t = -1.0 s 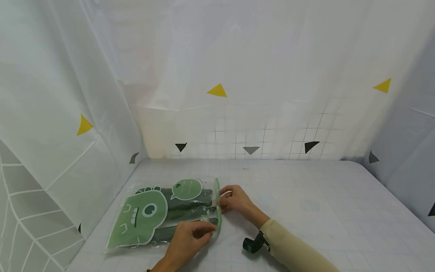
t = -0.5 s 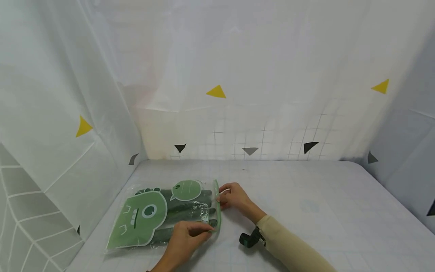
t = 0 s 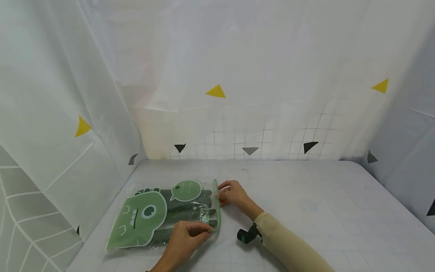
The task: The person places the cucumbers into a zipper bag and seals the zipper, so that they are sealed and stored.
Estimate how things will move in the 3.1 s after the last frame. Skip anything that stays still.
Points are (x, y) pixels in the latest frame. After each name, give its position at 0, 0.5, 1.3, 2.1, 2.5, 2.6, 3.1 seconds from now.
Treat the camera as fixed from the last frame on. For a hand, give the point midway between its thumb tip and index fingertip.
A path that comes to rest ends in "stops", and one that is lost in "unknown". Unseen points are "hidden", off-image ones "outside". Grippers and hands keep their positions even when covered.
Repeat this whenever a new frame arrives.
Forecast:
right hand: (221, 193) (221, 190) (220, 186) (220, 183) stops

